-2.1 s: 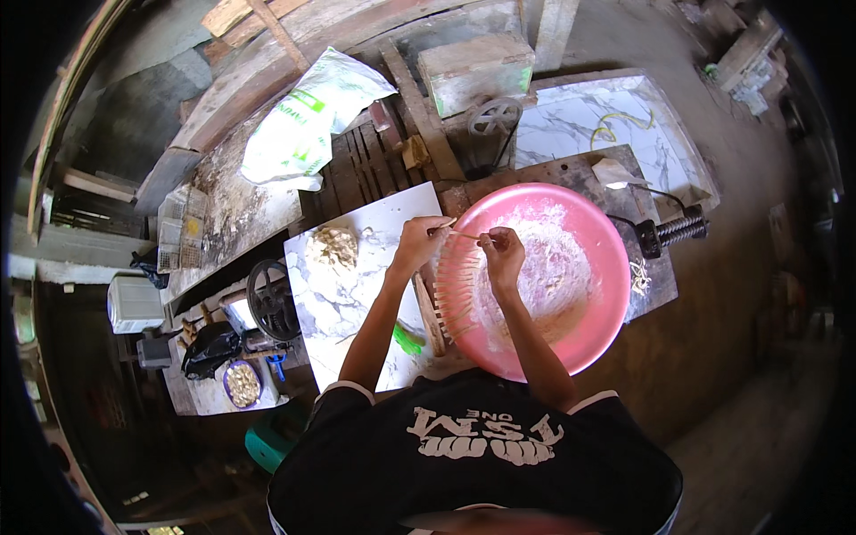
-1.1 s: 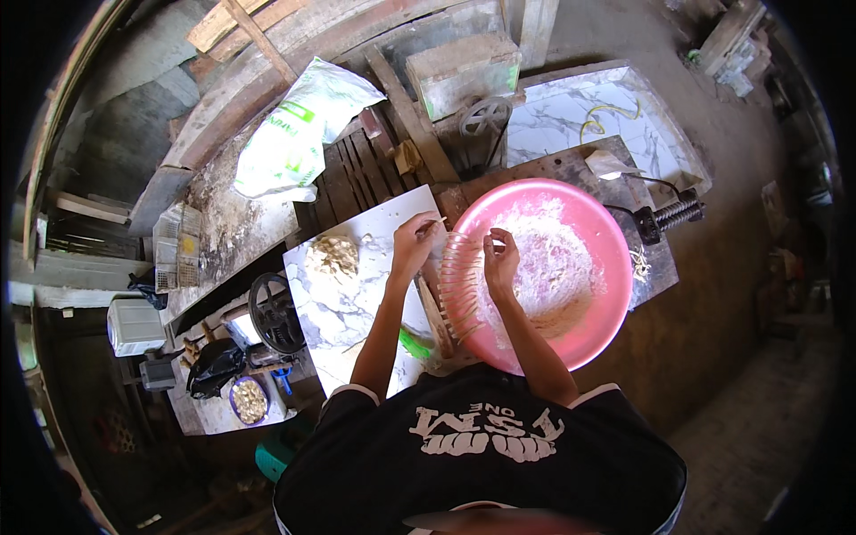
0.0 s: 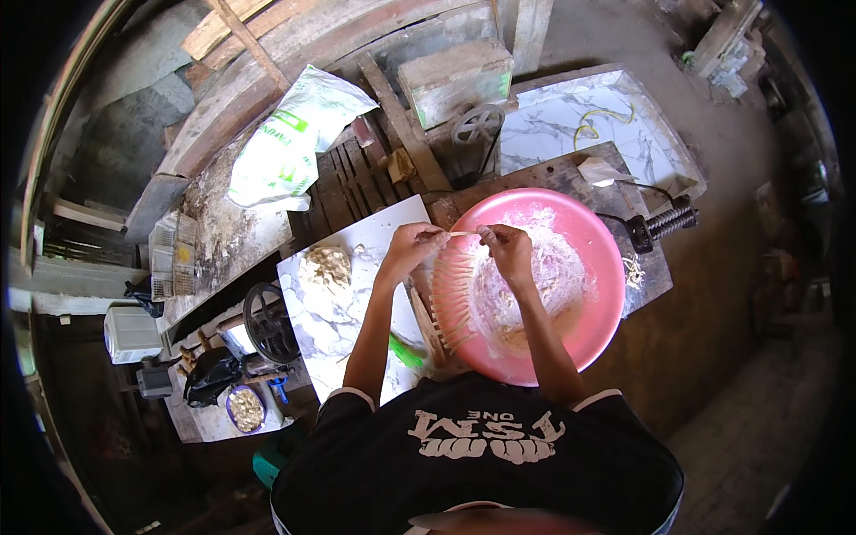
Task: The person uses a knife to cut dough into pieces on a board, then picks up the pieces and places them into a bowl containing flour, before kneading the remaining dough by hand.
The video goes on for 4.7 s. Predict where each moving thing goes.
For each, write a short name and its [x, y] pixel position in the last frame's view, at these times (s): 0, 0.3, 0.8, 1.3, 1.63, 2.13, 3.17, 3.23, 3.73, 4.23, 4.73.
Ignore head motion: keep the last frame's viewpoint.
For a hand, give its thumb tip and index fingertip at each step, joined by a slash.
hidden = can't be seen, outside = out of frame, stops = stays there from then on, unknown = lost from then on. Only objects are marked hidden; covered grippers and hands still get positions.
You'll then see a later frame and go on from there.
thin dough strip: [461, 233] [458, 251] [454, 256] [463, 252] [458, 246] [456, 250] hidden hidden hidden hidden hidden
left hand: [444, 243]/[446, 238] [438, 247]/[438, 245] [438, 251]/[435, 242] [438, 253]/[437, 244] [439, 250]/[437, 242] [432, 263]/[433, 249] [459, 245]/[459, 237] [457, 243]/[457, 236] [450, 240]/[449, 233] [445, 239]/[442, 232] [441, 250]/[440, 243]
right hand: [479, 236]/[480, 238] [473, 257]/[473, 265] [474, 261]/[475, 264] [489, 259]/[490, 251] [482, 263]/[480, 251] [482, 262]/[481, 254] [477, 253]/[477, 244] [478, 254]/[477, 244] [471, 254]/[471, 245] [480, 258]/[479, 244] [495, 264]/[495, 252]

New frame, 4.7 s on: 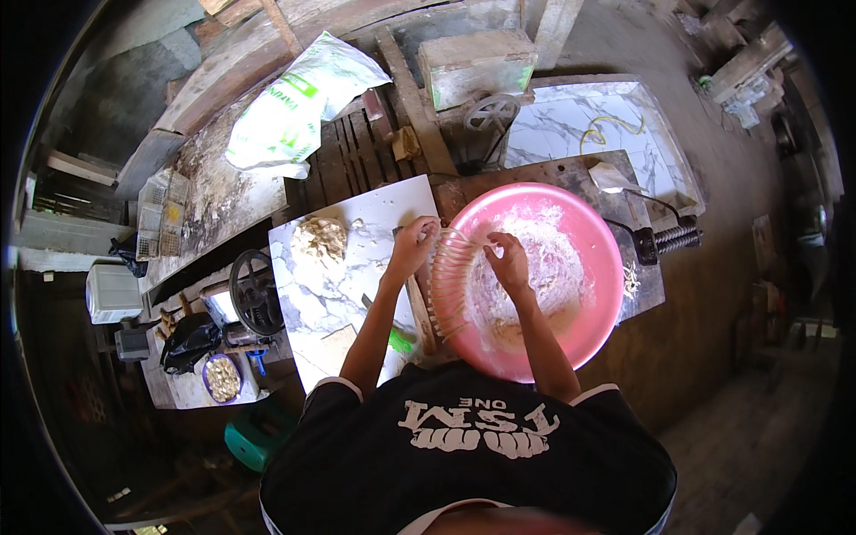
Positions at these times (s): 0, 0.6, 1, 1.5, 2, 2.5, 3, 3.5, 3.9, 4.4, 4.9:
left hand: [438, 232]/[437, 225] [439, 227]/[437, 219] [436, 210]/[446, 215] [454, 224]/[455, 220] [452, 220]/[451, 212] [442, 220]/[442, 212] [393, 268]/[392, 258] [391, 308]/[383, 301] [416, 284]/[402, 270] [422, 284]/[412, 271] [407, 280]/[396, 266]
right hand: [490, 253]/[491, 242] [477, 247]/[477, 236] [459, 228]/[460, 215] [471, 233]/[472, 222] [470, 235]/[470, 224] [471, 239]/[471, 225] [426, 261]/[421, 251] [427, 283]/[419, 275] [423, 248]/[416, 237] [433, 243]/[431, 239] [432, 239]/[430, 235]

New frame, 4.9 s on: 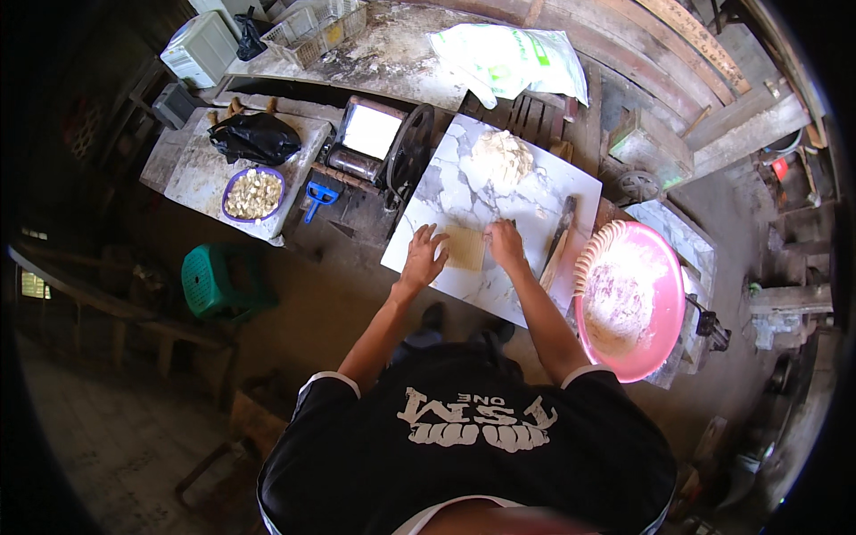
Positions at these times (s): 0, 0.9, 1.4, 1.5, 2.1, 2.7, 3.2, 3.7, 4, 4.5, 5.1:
thin dough strip: hidden [484, 260] [506, 281] [508, 285] [510, 278] [498, 269] [495, 271] [495, 262] [495, 262] [495, 262] hidden
left hand: [446, 257]/[446, 240] [482, 271]/[487, 262] [494, 287]/[502, 290] [496, 288]/[501, 293] [476, 282]/[481, 279] [466, 263]/[464, 261] [466, 267]/[466, 269] [455, 261]/[454, 263] [477, 274]/[482, 274] [469, 277]/[473, 275] [465, 257]/[465, 249]
right hand: [485, 243]/[486, 238] [492, 262]/[493, 260] [503, 284]/[502, 281] [503, 287]/[500, 282] [503, 273]/[509, 258] [491, 271]/[493, 263] [488, 279]/[489, 272] [490, 274]/[492, 267] [490, 265]/[487, 262] [499, 263]/[496, 260] [499, 264]/[498, 263]

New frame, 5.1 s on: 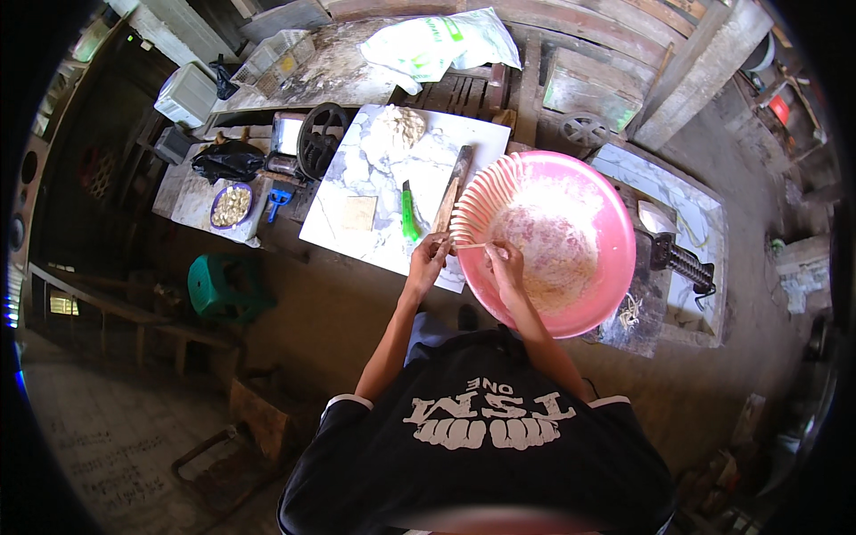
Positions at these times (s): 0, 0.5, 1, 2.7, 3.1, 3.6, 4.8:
thin dough strip: hidden hidden hidden hidden [466, 251] [473, 235] [466, 251]
thin dough strip: hidden hidden hidden hidden hidden [464, 236] [436, 249]
left hand: [449, 246]/[450, 240] [451, 249]/[450, 238] [435, 259]/[432, 248] [443, 259]/[444, 249] [460, 264]/[462, 247] [461, 254]/[470, 253] [447, 257]/[445, 251]
right hand: [487, 250]/[488, 250] [486, 258]/[489, 257] [488, 255]/[493, 250] [477, 248]/[477, 243] [472, 258]/[472, 256] [483, 236]/[485, 224] [486, 253]/[489, 247]

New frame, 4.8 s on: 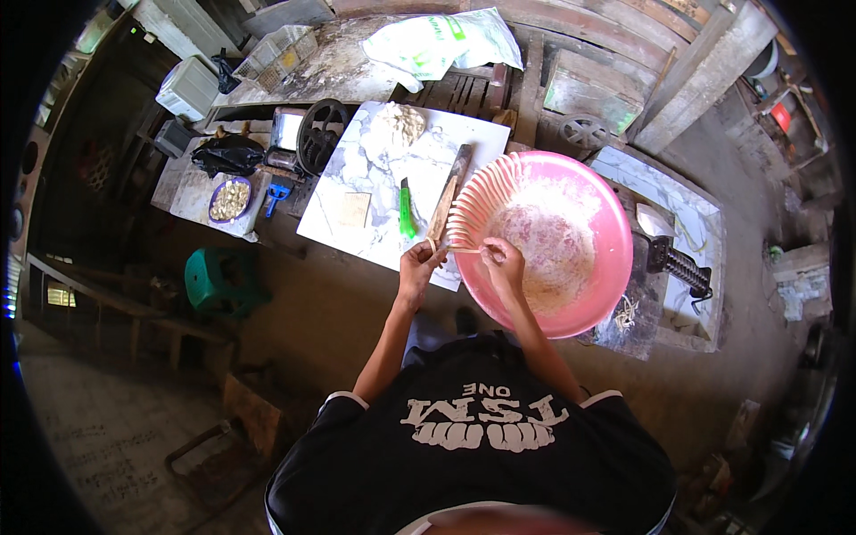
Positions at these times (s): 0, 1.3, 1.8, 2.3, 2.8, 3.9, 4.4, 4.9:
thin dough strip: [433, 247] hidden [467, 246] [465, 244] [469, 247] [464, 247] [465, 250] hidden
left hand: [444, 255]/[442, 250] [434, 248]/[442, 250] [468, 258]/[472, 266] [451, 260]/[455, 257] [446, 250]/[444, 243] [446, 247]/[446, 241] [428, 246]/[428, 241] [421, 239]/[420, 235]
right hand: [483, 252]/[486, 247] [485, 247]/[485, 242] [477, 244]/[473, 248] [478, 246]/[478, 244] [487, 251]/[487, 252] [484, 256]/[487, 254] [482, 238]/[485, 228] [456, 235]/[457, 226]

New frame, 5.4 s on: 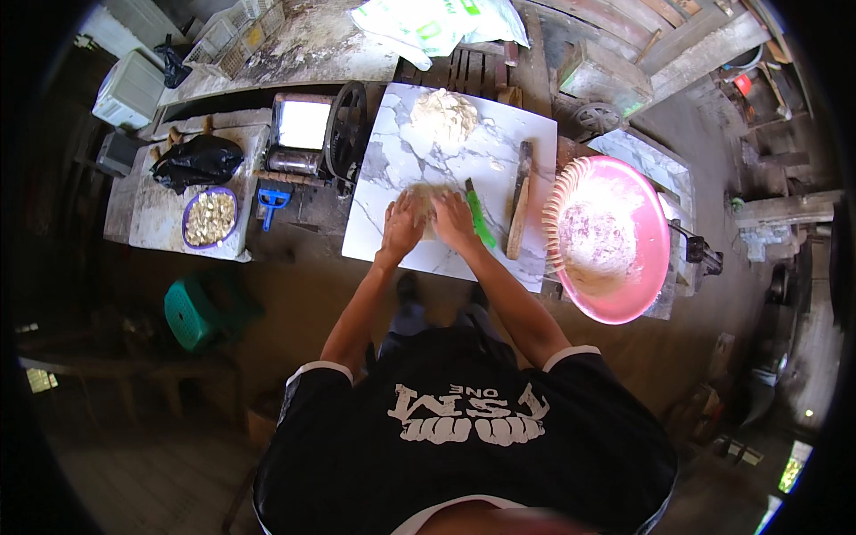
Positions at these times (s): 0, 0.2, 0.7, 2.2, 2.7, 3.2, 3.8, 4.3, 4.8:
thin dough strip: hidden hidden hidden hidden [461, 240] [450, 239] [442, 237] stops
left hand: [421, 223]/[420, 200] [427, 228]/[428, 206] [425, 225]/[427, 206] [452, 243]/[453, 240] [446, 241]/[446, 240] [425, 232]/[427, 233] [419, 232]/[431, 241] [420, 225]/[425, 231] [419, 224]/[418, 226]
right hand: [432, 215]/[435, 203] [436, 221]/[438, 212] [433, 220]/[434, 218] [452, 232]/[449, 231] [463, 222]/[463, 222] [456, 216]/[455, 214] [449, 216]/[446, 215] [454, 219]/[452, 224] [450, 226]/[449, 229]

